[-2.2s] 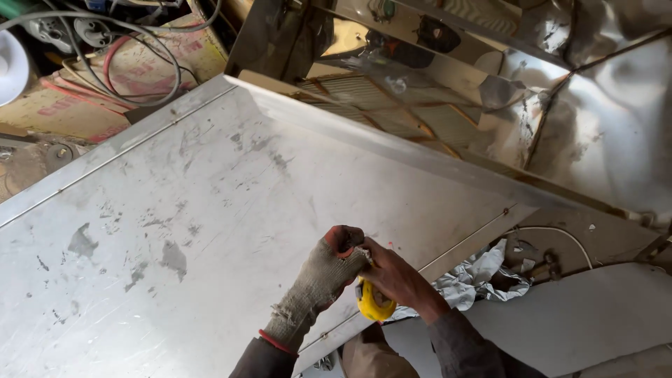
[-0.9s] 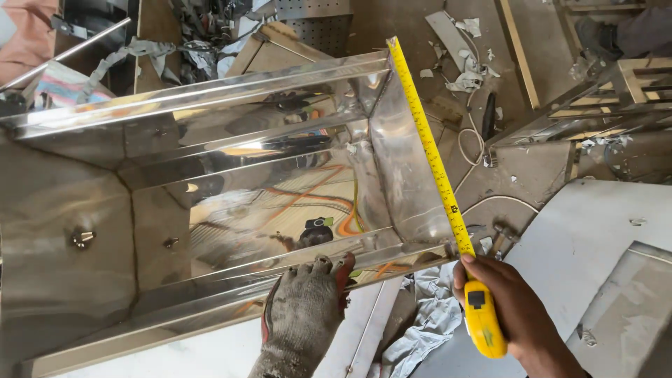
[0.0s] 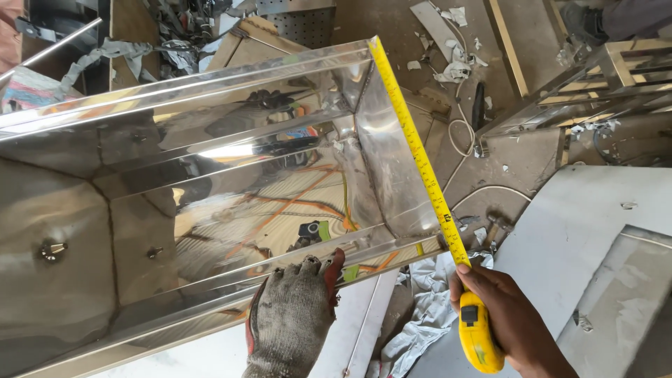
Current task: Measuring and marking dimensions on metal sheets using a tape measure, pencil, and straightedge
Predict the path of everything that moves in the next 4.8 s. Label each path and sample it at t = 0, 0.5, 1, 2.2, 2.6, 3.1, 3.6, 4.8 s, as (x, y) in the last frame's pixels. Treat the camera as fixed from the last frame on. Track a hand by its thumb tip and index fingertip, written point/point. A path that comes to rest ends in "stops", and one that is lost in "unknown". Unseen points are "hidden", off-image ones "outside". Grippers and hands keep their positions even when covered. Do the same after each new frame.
yellow tape measure: (479, 333) (479, 323) (472, 325) (473, 322) (473, 321) (483, 328) outside outside
left hand: (328, 300)/(339, 254) (328, 301)/(339, 252) (329, 301)/(338, 256) (334, 295)/(341, 251) (335, 295)/(341, 251) (334, 297)/(342, 252) outside outside
right hand: (461, 267)/(456, 301) (461, 259)/(458, 293) (461, 259)/(458, 295) (468, 264)/(454, 287) (472, 263)/(455, 286) (481, 263)/(462, 286) outside outside

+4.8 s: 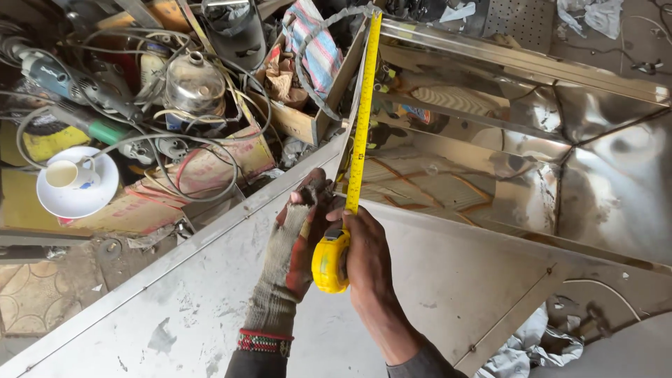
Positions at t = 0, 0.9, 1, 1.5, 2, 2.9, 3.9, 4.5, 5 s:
yellow tape measure: (331, 260) (306, 269) (305, 269) (301, 269) (318, 287) outside outside outside outside
left hand: (328, 227)/(324, 179) (311, 223)/(310, 184) (310, 224)/(311, 186) (311, 218)/(317, 187) (264, 250)/(284, 205) (275, 304)/(257, 276) (256, 298)/(249, 281) outside (254, 323)/(255, 312)
right hand: (350, 216)/(334, 219) (326, 228)/(311, 227) (325, 230)/(310, 228) (323, 229)/(310, 227) (321, 238)/(310, 244) outside outside outside outside

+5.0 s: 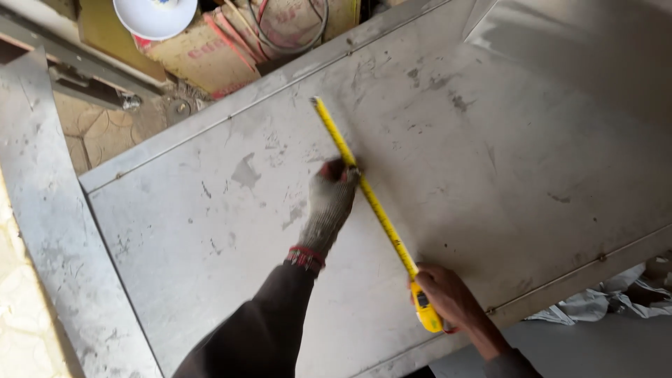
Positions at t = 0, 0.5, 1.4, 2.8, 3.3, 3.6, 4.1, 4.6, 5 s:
yellow tape measure: (426, 308) (457, 247) (457, 258) outside outside outside outside outside (510, 372)
left hand: (353, 171)/(353, 161) (352, 75)/(339, 36) (339, 61)/(326, 32) (340, 77)/(325, 78) unknown
right hand: (416, 279)/(413, 292) (458, 218)/(450, 232) (460, 230)/(455, 241) (518, 352)/(514, 367) (519, 352)/(514, 349) (523, 351)/(520, 349) (523, 357)/(519, 354) (518, 358)/(515, 355) (513, 356)/(509, 350)

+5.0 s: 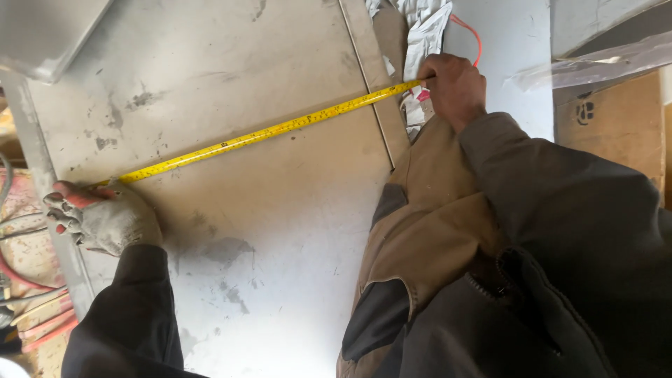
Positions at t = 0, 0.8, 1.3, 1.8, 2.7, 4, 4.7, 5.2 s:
yellow tape measure: (436, 88) (425, 102) (425, 108) (421, 109) (424, 110) (409, 118) stops
left hand: (97, 190)/(53, 188) (102, 194)/(56, 192) (103, 194)/(56, 193) (108, 191)/(60, 188) (109, 193)/(58, 194) (94, 232)/(58, 195) (96, 229)/(63, 193) (100, 227)/(69, 191)
right hand: (430, 79)/(422, 82) (408, 88)/(418, 92) (414, 88)/(412, 89) (413, 89)/(411, 89) (409, 91)/(416, 94) (408, 94)/(412, 94) stops

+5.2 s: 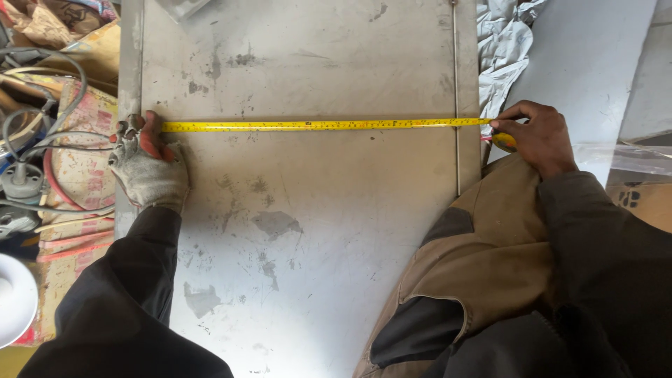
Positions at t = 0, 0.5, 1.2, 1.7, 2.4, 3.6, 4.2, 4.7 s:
yellow tape measure: (505, 141) (504, 141) (506, 139) (506, 138) (500, 139) (495, 135) (487, 140) (486, 141)
right hand: (492, 123)/(496, 122) (489, 122)/(495, 124) (491, 121)/(496, 122) (492, 120)/(496, 120) (494, 119)/(497, 121) (490, 130)/(481, 133) (467, 126)/(485, 129) (461, 129)/(490, 142)

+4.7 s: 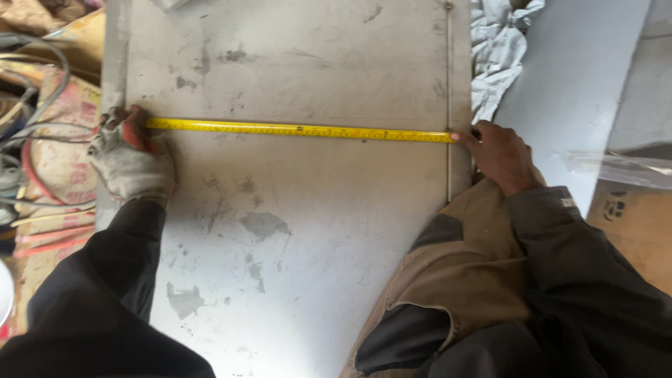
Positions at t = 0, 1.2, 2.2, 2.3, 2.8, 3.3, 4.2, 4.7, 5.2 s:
left hand: (155, 146)/(146, 115) (127, 147)/(116, 104) (137, 144)/(139, 116) (135, 144)/(138, 113) (134, 143)/(140, 112) (132, 141)/(138, 111) (222, 132)/(220, 107) (252, 144)/(258, 116) (139, 146)/(163, 108)
right hand: (451, 133)/(479, 146) (453, 127)/(477, 144) (451, 125)/(478, 137) (452, 125)/(477, 137) (452, 125)/(478, 135) (460, 120)/(473, 132) (462, 131)/(473, 131) stops

